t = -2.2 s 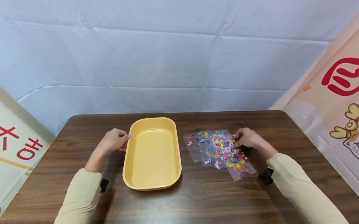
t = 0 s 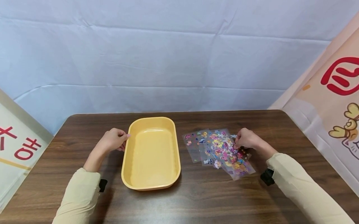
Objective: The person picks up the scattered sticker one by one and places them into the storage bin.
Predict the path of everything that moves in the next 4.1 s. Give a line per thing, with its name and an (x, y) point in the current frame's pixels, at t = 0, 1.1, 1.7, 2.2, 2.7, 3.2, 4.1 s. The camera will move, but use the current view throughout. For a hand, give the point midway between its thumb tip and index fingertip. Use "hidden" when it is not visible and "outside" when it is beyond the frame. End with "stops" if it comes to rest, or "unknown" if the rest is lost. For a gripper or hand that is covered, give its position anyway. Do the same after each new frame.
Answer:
clear sticker sheet with small pink ponies and round badges: (224, 149) (225, 148) (226, 148) (227, 145) (224, 141) (221, 135) (211, 127)
right hand: (240, 145) (243, 146) (242, 144) (244, 139) (244, 134) (241, 129) (230, 120)

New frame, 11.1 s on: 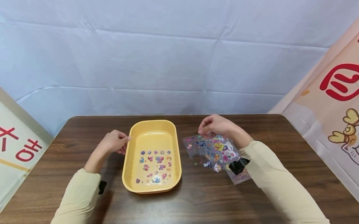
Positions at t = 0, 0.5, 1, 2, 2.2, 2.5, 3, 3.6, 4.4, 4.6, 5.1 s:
right hand: (203, 132) (215, 132) (227, 134) (233, 143) (233, 145) stops

